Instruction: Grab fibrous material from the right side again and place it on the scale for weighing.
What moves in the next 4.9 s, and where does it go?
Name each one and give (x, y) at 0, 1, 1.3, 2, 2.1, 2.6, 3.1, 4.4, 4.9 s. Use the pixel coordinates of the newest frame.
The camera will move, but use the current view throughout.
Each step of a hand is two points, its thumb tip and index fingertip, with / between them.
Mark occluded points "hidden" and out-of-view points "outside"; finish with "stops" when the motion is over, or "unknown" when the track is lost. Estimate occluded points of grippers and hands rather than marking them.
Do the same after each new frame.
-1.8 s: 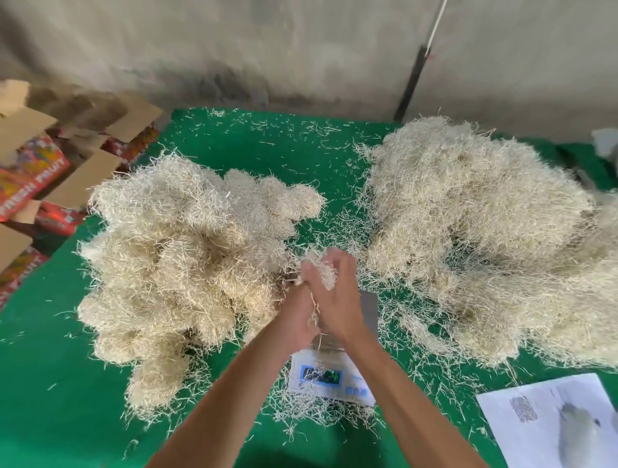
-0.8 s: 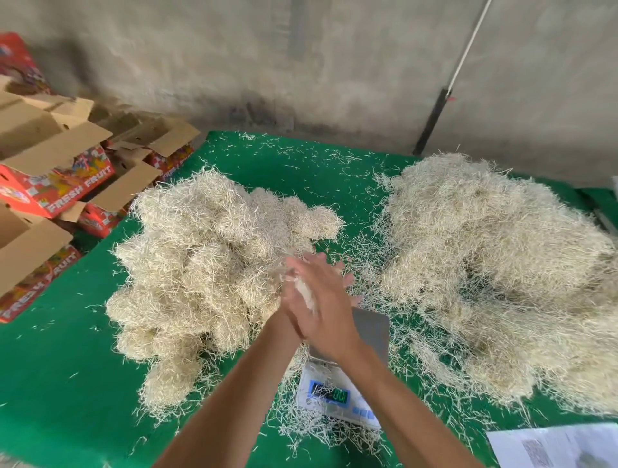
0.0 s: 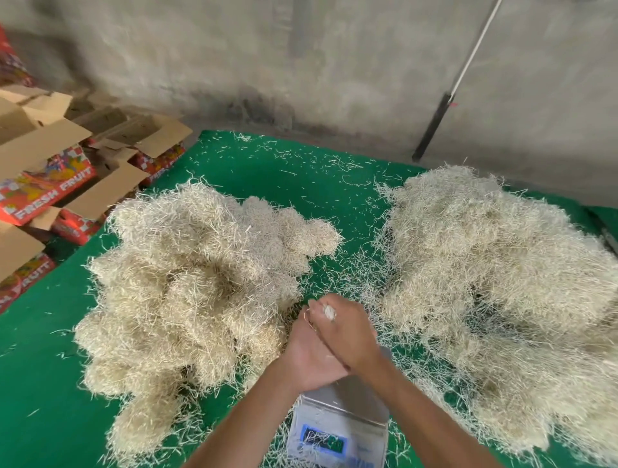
ball of pale shredded fiber: (326, 318) (343, 290) stops
ball of pale shredded fiber: hidden (399, 306) (413, 306) (385, 324) (380, 324) (384, 322) (369, 334) (335, 375) (351, 367)
left hand: (321, 299)/(362, 319) (406, 291)/(401, 295) (405, 287)/(406, 289) (393, 294)/(389, 306) (395, 292)/(397, 297) (378, 296)/(388, 304) (400, 319)/(399, 320) (357, 338)/(307, 339) (332, 340)/(348, 338)
right hand: (314, 300)/(315, 311) (399, 315)/(401, 299) (444, 285)/(428, 293) (420, 303)/(410, 299) (413, 311)/(409, 309) (421, 283)/(406, 302) (409, 293)/(392, 288) (491, 336)/(466, 346) (400, 380)/(396, 371)

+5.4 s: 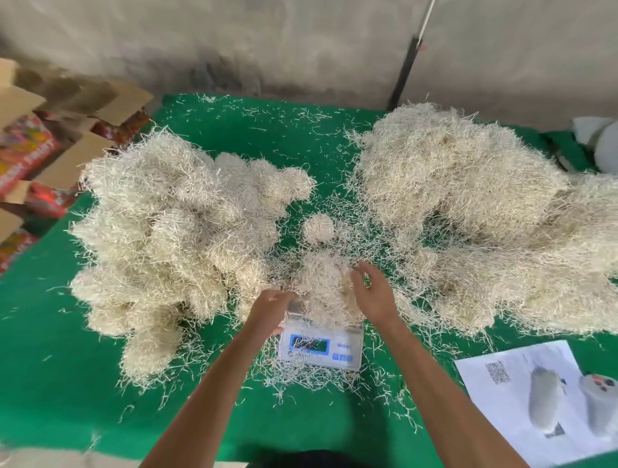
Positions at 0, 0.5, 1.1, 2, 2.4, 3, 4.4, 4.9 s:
ball of pale shredded fiber: (323, 287) (324, 291) (324, 291) (299, 250) (299, 230) (304, 211) (294, 192) (290, 223)
left hand: (293, 292)/(292, 297) (291, 304)/(297, 300) (287, 292)/(299, 296) (295, 256)/(290, 250) (287, 211)/(314, 220) (300, 200)/(311, 205) (275, 203)/(275, 196) (332, 212)/(335, 207)
right hand: (352, 270)/(356, 263) (346, 293)/(367, 282) (338, 289)/(363, 275) (287, 229)/(301, 225) (280, 207)/(286, 213) (288, 188)/(282, 182) (285, 198)/(305, 171) (343, 213)/(359, 191)

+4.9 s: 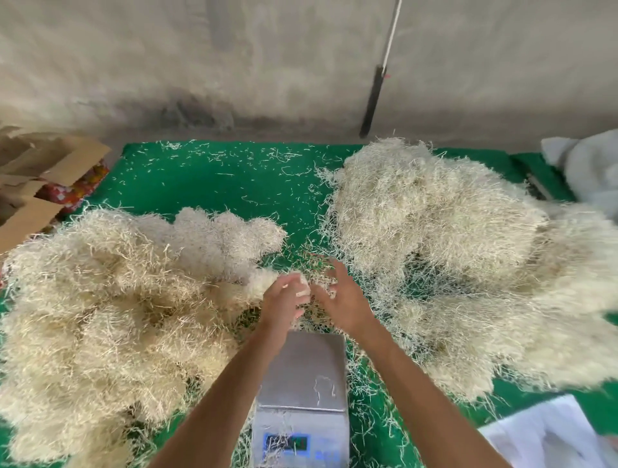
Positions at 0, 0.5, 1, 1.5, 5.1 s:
loose clump of pale shredded fiber: hidden (402, 313) (383, 277) (370, 282) (351, 278)
left hand: (300, 282)/(303, 276) (405, 312)/(395, 286) (379, 253)/(378, 262) (374, 252)/(371, 260) (358, 245)/(355, 259)
right hand: (312, 284)/(328, 254) (396, 336)/(418, 300) (388, 278)/(382, 264) (368, 281)/(368, 263) (375, 244)/(384, 248)

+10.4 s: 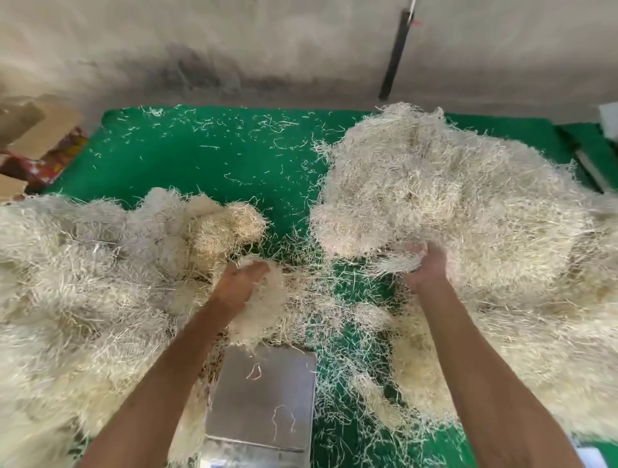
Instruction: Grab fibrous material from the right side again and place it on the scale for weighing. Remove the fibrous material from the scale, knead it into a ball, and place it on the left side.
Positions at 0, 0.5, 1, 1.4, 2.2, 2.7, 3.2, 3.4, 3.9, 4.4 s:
loose clump of pale shredded fiber: (259, 302) (256, 280) (238, 405) (256, 378) (249, 409) (249, 409) (247, 407) (242, 385) (169, 466) (59, 449)
left hand: (259, 252)/(258, 243) (214, 263)/(223, 262) (222, 348)/(236, 347) (198, 401)/(215, 384) (184, 434)/(195, 428) (189, 433)/(199, 429) (190, 452)/(197, 447) (218, 462)/(220, 457) (176, 438)/(182, 428) (11, 406)/(61, 409)

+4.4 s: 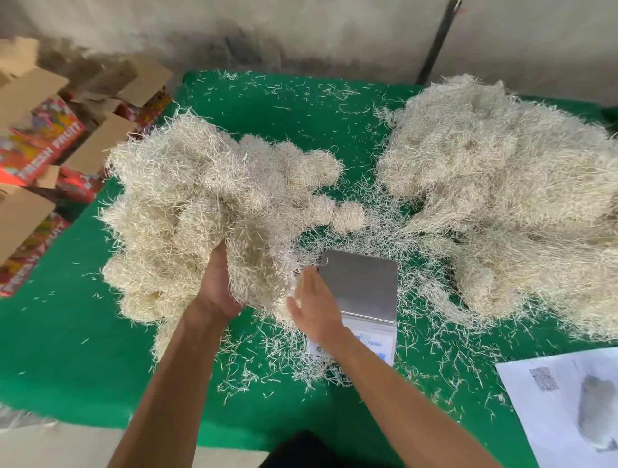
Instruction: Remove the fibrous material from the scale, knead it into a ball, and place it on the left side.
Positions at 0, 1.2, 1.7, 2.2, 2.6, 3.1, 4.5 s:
loose clump of pale shredded fiber: (256, 270) hidden (273, 262) (375, 250) (410, 240) (413, 221) (366, 216)

